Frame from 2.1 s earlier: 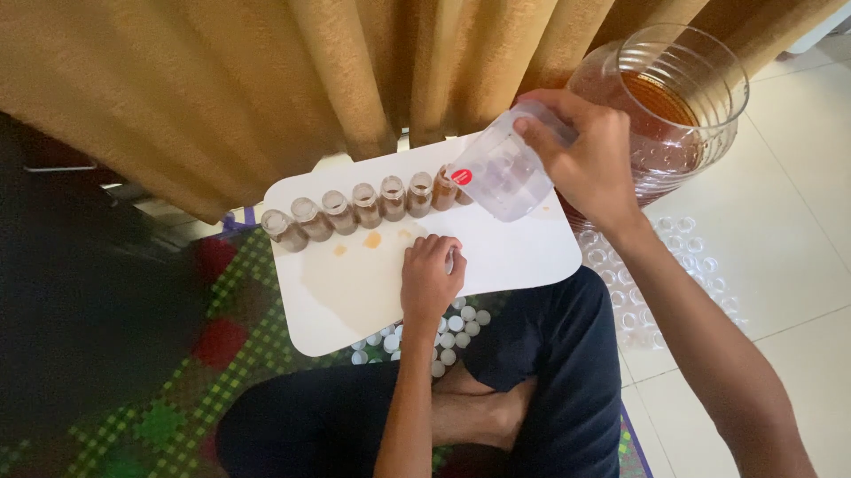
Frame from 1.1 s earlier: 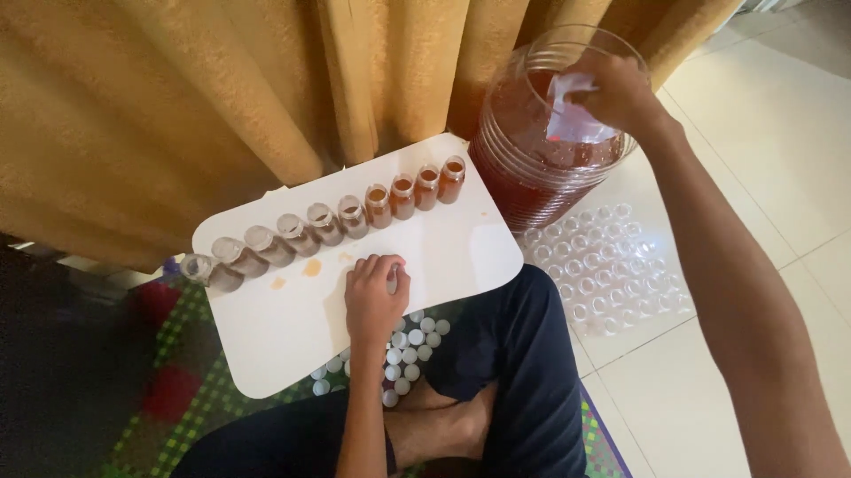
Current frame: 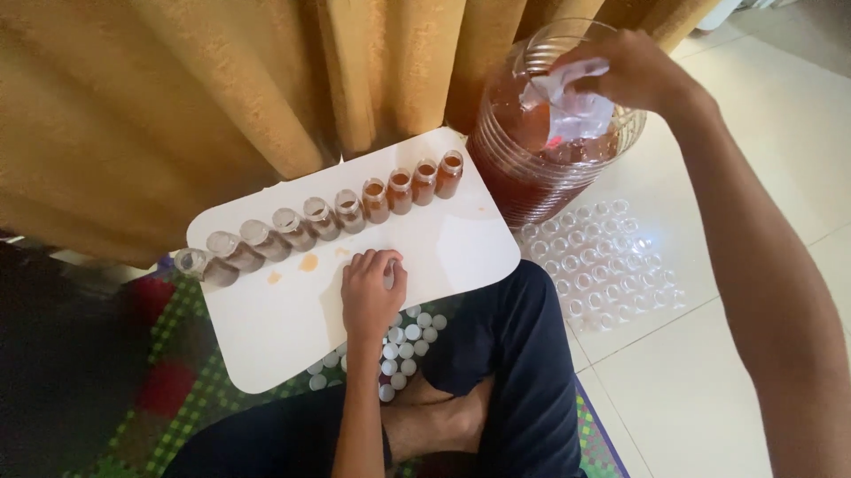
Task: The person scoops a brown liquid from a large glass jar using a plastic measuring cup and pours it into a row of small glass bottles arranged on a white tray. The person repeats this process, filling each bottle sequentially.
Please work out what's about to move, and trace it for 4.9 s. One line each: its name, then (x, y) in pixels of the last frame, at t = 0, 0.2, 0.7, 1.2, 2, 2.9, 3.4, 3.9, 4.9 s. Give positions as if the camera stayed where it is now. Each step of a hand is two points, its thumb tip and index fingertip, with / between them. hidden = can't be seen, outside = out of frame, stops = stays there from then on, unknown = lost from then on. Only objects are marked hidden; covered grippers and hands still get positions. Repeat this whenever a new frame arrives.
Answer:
translucent plastic measuring cup: (574, 106) (574, 95) (562, 108) (584, 88) (598, 42) (362, 174) (389, 175) (379, 181) (373, 183)
left hand: (396, 267)/(400, 263) (395, 267)/(400, 262) (395, 267)/(400, 262) (395, 267)/(400, 262) (394, 267)/(400, 261) (367, 273)/(370, 270) stops
right hand: (572, 89)/(550, 71) (596, 75)/(558, 70) (585, 90)/(570, 74) (617, 70)/(600, 36) (662, 48)/(677, 22) (403, 161)/(408, 123) (422, 154)/(414, 119) (398, 161)/(383, 123) (388, 163)/(371, 119)

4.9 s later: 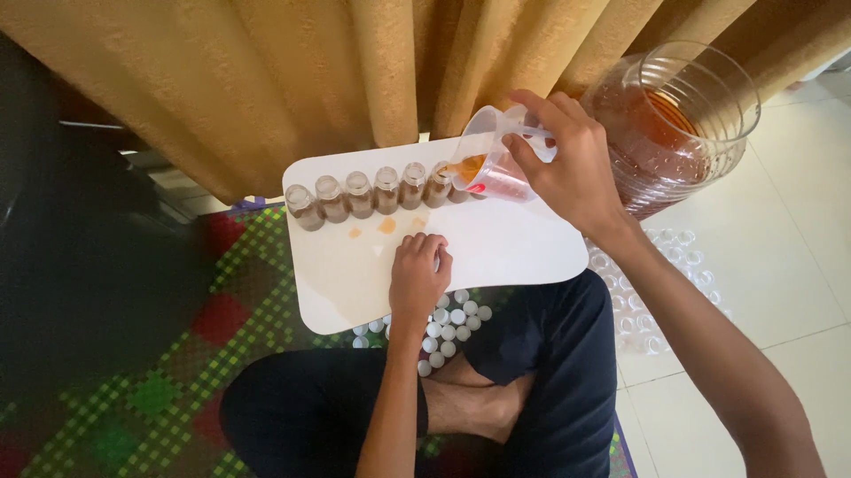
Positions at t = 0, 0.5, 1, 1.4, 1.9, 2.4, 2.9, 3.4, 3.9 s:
translucent plastic measuring cup: (495, 155) (495, 153) (493, 155) (493, 156) (491, 153) (491, 153) (489, 152) (491, 156) (478, 141)
right hand: (513, 139)/(512, 94) (510, 138)/(511, 95) (504, 138)/(506, 96) (502, 138)/(503, 95) (499, 138)/(500, 94) (498, 138)/(499, 94) (497, 138)/(497, 91) (500, 136)/(504, 91) (496, 125)/(493, 80)

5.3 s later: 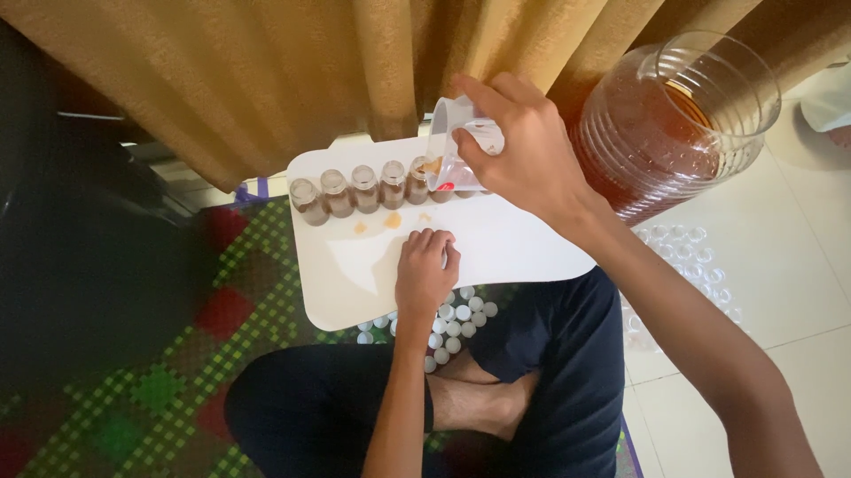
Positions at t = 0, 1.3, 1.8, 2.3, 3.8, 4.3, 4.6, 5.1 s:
translucent plastic measuring cup: (460, 146) (446, 146) (448, 146) (521, 134) (668, 91) (671, 157) (682, 147) (613, 117)
left hand: (449, 244)/(450, 244) (449, 245)/(450, 248) (449, 245)/(450, 247) (461, 243)/(465, 238) (698, 100)/(684, 102) (674, 151)/(662, 143) (691, 127)/(693, 126) (672, 128)/(673, 129)
right hand: (462, 130)/(456, 84) (439, 135)/(429, 85) (441, 134)/(434, 82) (564, 161)/(591, 135) (838, 83)/(789, 68) (818, 88)/(787, 68) stops

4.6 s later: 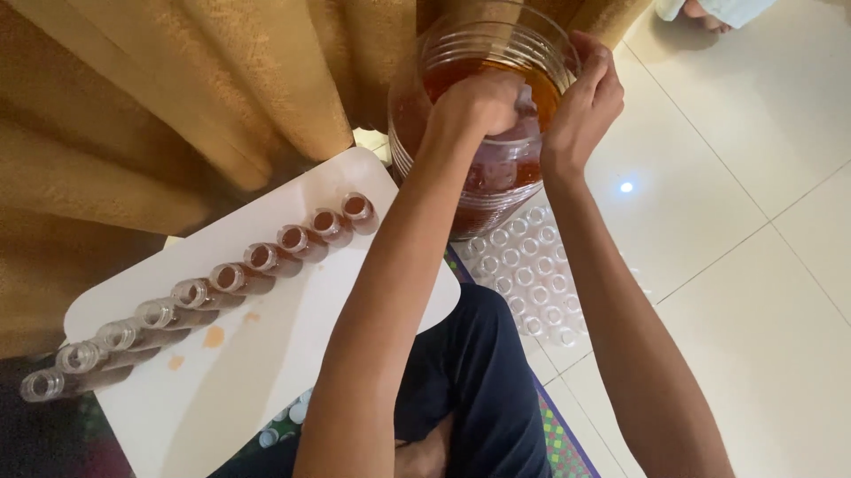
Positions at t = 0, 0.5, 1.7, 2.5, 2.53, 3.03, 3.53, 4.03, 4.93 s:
translucent plastic measuring cup: (505, 143) (427, 126) (495, 138) (497, 130) (496, 127) (491, 99) (481, 87) (488, 85) (487, 91)
left hand: (504, 121)/(510, 116) (491, 123)/(497, 120) (498, 95)/(497, 104) (500, 100)/(480, 111) (491, 98)/(476, 110) (522, 82)/(508, 41) (508, 80)/(496, 36) (507, 84)/(490, 36) (498, 96)/(485, 57)

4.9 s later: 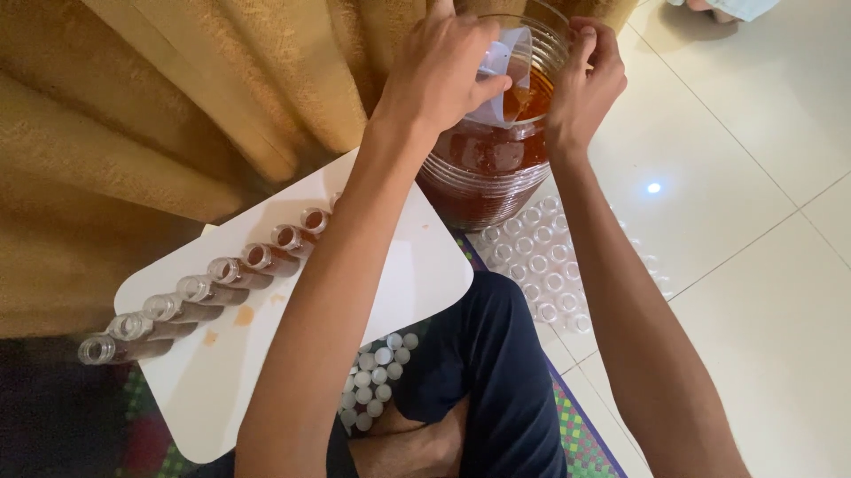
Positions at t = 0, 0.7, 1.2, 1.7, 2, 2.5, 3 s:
translucent plastic measuring cup: (497, 77) (500, 77) (499, 70) (356, 124) (202, 182) (103, 322) (121, 309)
left hand: (508, 81)/(494, 44) (509, 83)/(493, 50) (512, 55)/(478, 44) unknown
right hand: (592, 34)/(566, 27) (594, 36)/(568, 27) (597, 35)/(569, 26) (614, 31)/(578, 23) (560, 65)/(550, 38) (351, 296)/(339, 298) (351, 293)/(341, 289)

